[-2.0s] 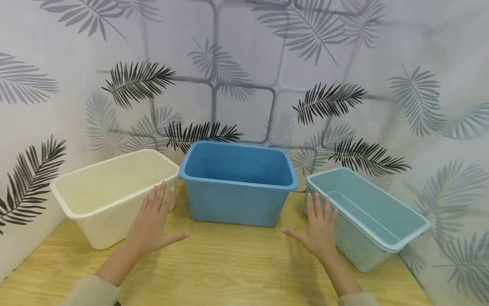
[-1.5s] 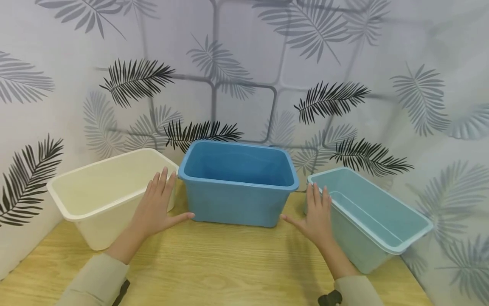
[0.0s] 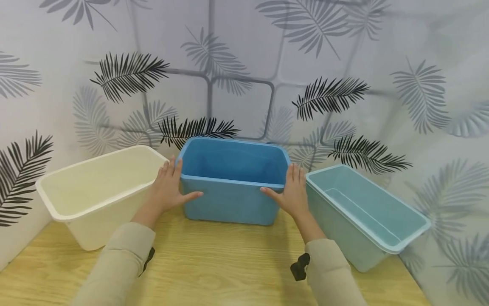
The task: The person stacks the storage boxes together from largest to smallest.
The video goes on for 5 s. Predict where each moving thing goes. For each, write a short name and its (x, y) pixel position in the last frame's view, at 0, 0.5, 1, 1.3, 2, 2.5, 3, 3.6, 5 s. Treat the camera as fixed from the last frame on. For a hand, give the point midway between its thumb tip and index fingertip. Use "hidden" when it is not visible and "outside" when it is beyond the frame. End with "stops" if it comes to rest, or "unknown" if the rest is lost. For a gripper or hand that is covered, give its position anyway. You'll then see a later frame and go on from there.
dark blue storage box: (233, 179) (233, 180) (234, 180) (234, 180) (235, 183) (235, 185) (236, 186) (236, 189) (235, 195)
right hand: (275, 174) (277, 175) (276, 176) (276, 177) (277, 179) (278, 182) (278, 184) (279, 187) (282, 193)

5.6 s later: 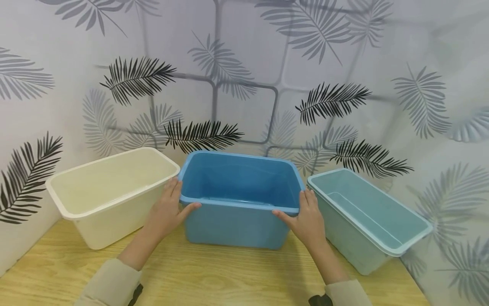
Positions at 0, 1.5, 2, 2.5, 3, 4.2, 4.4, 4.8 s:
dark blue storage box: (240, 199) (240, 202) (240, 204) (240, 205) (240, 206) (240, 212) stops
right hand: (285, 198) (287, 203) (288, 204) (289, 206) (289, 207) (290, 213) (291, 214) (292, 216)

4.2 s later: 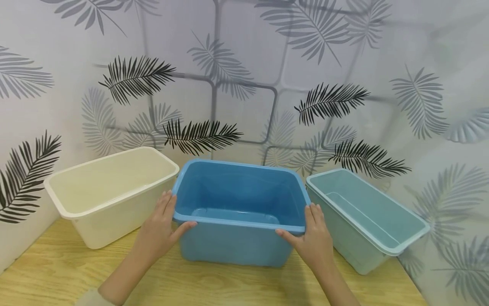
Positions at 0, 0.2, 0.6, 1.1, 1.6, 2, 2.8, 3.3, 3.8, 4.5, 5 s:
right hand: (289, 213) (289, 214) (291, 216) (292, 219) (292, 221) (292, 220) (315, 219) (338, 224) (355, 231) stops

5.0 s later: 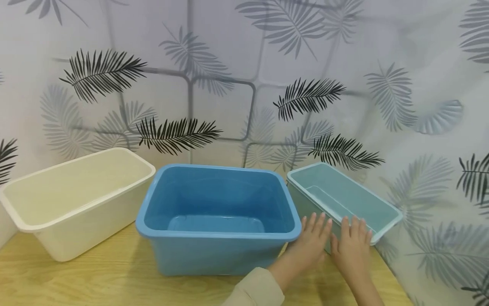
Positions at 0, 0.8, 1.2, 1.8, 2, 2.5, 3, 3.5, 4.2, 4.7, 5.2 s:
left hand: (322, 230) (321, 230) (322, 229) (320, 222) (320, 223) (323, 223) (322, 227) (328, 234) (321, 226) (314, 224) (316, 229)
right hand: (333, 221) (332, 222) (335, 225) (344, 230) (345, 230) (349, 231) (354, 231) (360, 231) (367, 230) (365, 236) (374, 239)

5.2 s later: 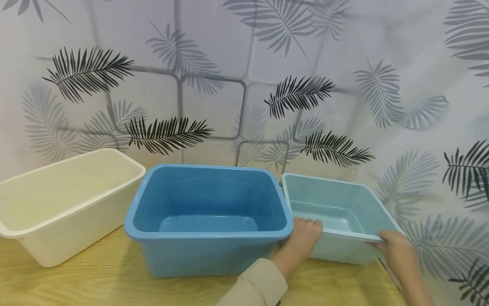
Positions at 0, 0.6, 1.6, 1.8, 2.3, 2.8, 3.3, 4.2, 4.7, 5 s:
pale teal storage box: (338, 218) (348, 209) (362, 188) (365, 182) (361, 171) (333, 166) (305, 164) (255, 160) (233, 160) (223, 166)
left hand: (308, 226) (316, 216) (320, 186) (323, 179) (319, 171) (292, 167) (266, 166) (222, 166) (201, 166) (190, 172)
right hand: (365, 234) (381, 225) (397, 204) (400, 198) (399, 186) (376, 180) (349, 176) (305, 170) (287, 171) (277, 176)

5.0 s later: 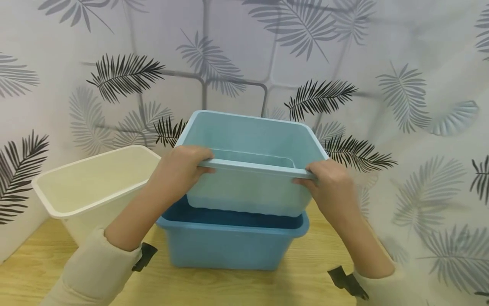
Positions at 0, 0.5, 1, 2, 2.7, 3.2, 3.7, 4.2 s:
pale teal storage box: (249, 163) (243, 172) (240, 180) (235, 188) (234, 193) (234, 194) (233, 196) (231, 197)
left hand: (216, 168) (211, 180) (208, 190) (207, 202) (205, 209) (206, 211) (207, 216) (207, 218)
right hand: (297, 176) (290, 187) (286, 196) (278, 208) (275, 215) (272, 214) (271, 218) (269, 221)

